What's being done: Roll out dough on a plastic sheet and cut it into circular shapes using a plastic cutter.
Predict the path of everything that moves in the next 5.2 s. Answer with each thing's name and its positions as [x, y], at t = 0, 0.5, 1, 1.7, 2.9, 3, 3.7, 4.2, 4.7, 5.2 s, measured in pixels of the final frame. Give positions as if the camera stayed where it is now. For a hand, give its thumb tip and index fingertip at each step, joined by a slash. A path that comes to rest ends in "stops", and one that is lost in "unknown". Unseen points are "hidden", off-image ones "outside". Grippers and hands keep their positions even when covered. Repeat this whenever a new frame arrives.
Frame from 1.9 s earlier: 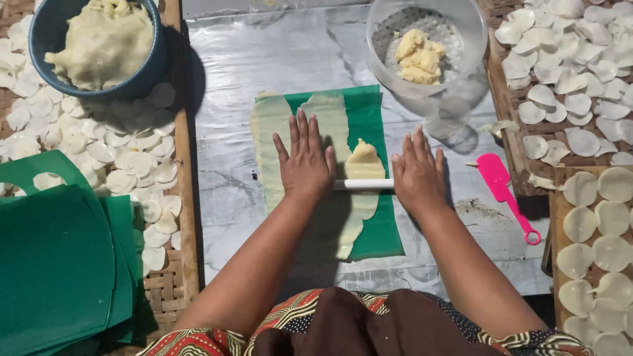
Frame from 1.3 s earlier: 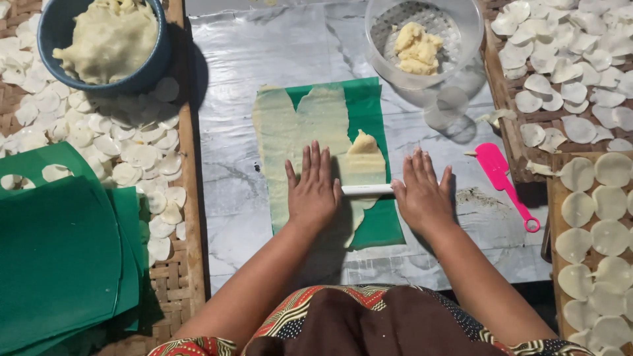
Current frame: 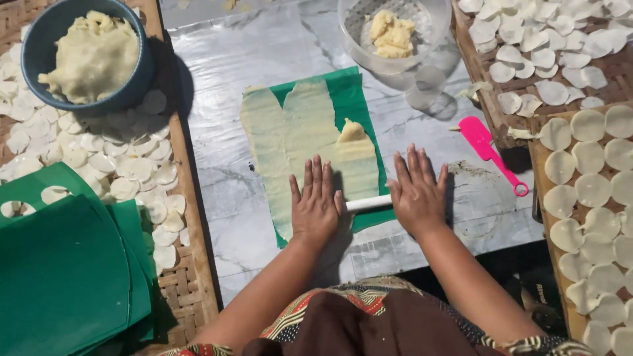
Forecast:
white rolling pin: [368, 204] [378, 214] [346, 137] [347, 146] [355, 165] [357, 168] [366, 186] [366, 190] [368, 197] [370, 212]
left hand: [340, 194]/[327, 163] [349, 224]/[346, 204] [311, 123]/[296, 105] [313, 133]/[293, 107] [317, 138]/[292, 119] [319, 149]/[298, 126] [330, 176]/[310, 149] [326, 169]/[304, 144] [329, 169]/[305, 147] [332, 180]/[303, 162]
right hand: [389, 182]/[397, 154] [413, 216]/[407, 201] [373, 141]/[367, 130] [363, 132]/[373, 104] [376, 136]/[383, 112] [378, 144]/[384, 118] [390, 167]/[398, 138] [394, 163]/[400, 135] [394, 162]/[401, 135] [389, 170]/[397, 145]

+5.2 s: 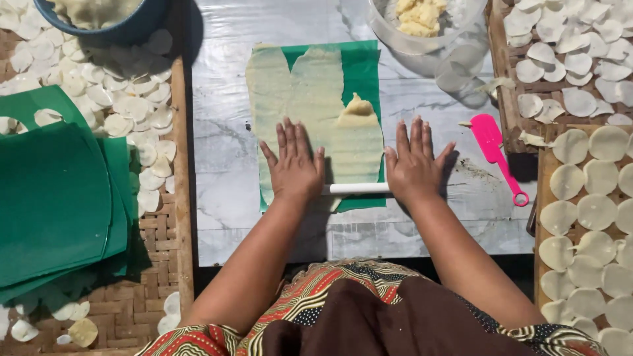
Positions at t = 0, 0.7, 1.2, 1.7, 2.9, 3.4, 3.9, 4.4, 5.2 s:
white rolling pin: [358, 188] [361, 232] [352, 117] [352, 126] [357, 160] [359, 181] [359, 183] [363, 189] [363, 187]
small lump of yellow dough: [358, 107] [358, 107] [358, 107] [358, 107] [358, 107] [358, 107] [350, 110] [356, 113] [380, 86]
left hand: [324, 148]/[299, 125] [323, 235]/[314, 205] [317, 110]/[306, 99] [314, 97]/[292, 63] [318, 143]/[304, 111] [320, 172]/[304, 144] [313, 192]/[320, 170] [310, 199]/[325, 175] [306, 198]/[325, 174]
right hand: [387, 148]/[401, 124] [393, 239]/[392, 222] [385, 128]/[386, 113] [383, 116]/[384, 113] [388, 142]/[399, 115] [373, 191]/[383, 157] [351, 120]/[349, 96] [355, 101]/[352, 100] [388, 81]/[391, 71]

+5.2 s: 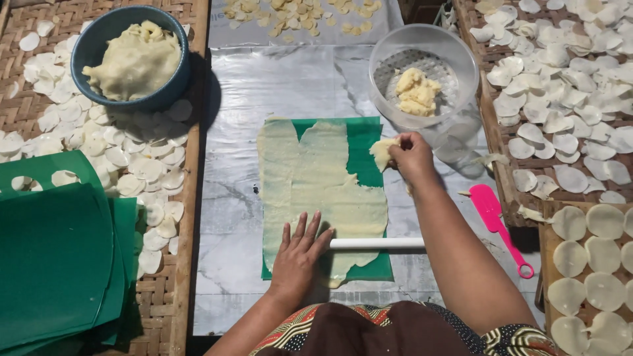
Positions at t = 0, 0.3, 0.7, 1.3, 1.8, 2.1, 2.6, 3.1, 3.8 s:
white rolling pin: [368, 243] [374, 245] [367, 244] [318, 183] [372, 223] [376, 229] [374, 241] [374, 245] [371, 255]
small lump of yellow dough: [384, 152] [379, 169] [372, 208] [367, 230] stops
left hand: [313, 251]/[331, 229] [321, 250]/[331, 238] [329, 247]/[335, 237] [276, 212]/[280, 199] [337, 226]/[345, 216] [346, 217]/[342, 191] [349, 215]/[338, 184] [349, 213]/[333, 183] [346, 229]/[335, 198]
right hand: [391, 148]/[394, 140] [384, 171]/[383, 156] [373, 209]/[375, 178] [358, 246]/[368, 216] [400, 216]/[410, 222] [407, 228]/[415, 202] [403, 231]/[415, 201] [407, 228]/[416, 201] [398, 244]/[411, 217]

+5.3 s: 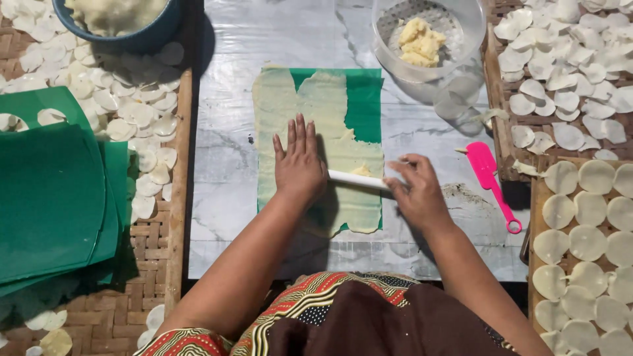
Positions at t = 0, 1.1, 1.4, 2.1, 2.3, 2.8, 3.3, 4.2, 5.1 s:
white rolling pin: [356, 179] [352, 193] [353, 199] [348, 221] [346, 227] [359, 224] [356, 165] [355, 151] [350, 145]
left hand: [321, 159]/[311, 123] [314, 169]/[299, 137] [315, 166]/[297, 138] [312, 203]/[297, 172] [313, 221]/[302, 191] [326, 230]/[327, 208] [335, 164]/[332, 143] [333, 130]/[322, 100] [330, 121]/[314, 93]
right hand: [387, 179]/[390, 165] [382, 176]/[397, 148] [389, 174]/[399, 146] [385, 203]/[388, 175] [380, 221]/[386, 191] [401, 233]/[396, 221] [398, 178]/[392, 162] [379, 150]/[396, 122] [367, 134]/[384, 104]

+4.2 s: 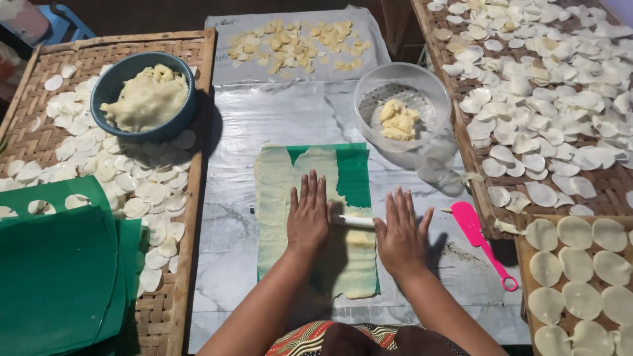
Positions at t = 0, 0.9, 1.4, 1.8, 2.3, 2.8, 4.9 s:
white rolling pin: [353, 221] [348, 215] [349, 203] [347, 208] [336, 212] [340, 194] [351, 218]
left hand: [333, 202]/[323, 177] [330, 195]/[316, 172] [328, 174]/[312, 154] [329, 182]/[311, 161] [326, 216]/[316, 192] [326, 171]/[308, 151] unknown
right hand: [374, 219]/[388, 195] [363, 205]/[376, 179] [363, 176]/[375, 154] [364, 195]/[379, 169] [376, 221]/[367, 204] [356, 188]/[359, 168] [359, 215]/[366, 187]

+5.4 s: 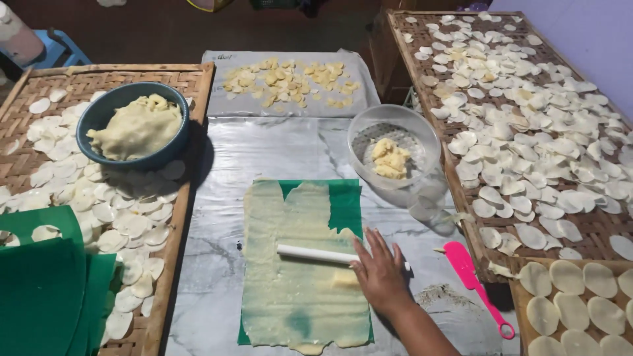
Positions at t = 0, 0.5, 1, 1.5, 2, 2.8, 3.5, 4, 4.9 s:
white rolling pin: [342, 258] [332, 274] [333, 276] [333, 261] [331, 249] [337, 221] [344, 289] [340, 261] [337, 297]
right hand: [356, 261]/[354, 239] [379, 283]/[360, 264] [356, 274]/[361, 244] [356, 255]/[364, 228] [347, 227]/[357, 202] [342, 210]/[354, 194] [369, 301]/[367, 273] [355, 238]/[362, 213] [364, 275]/[373, 248]

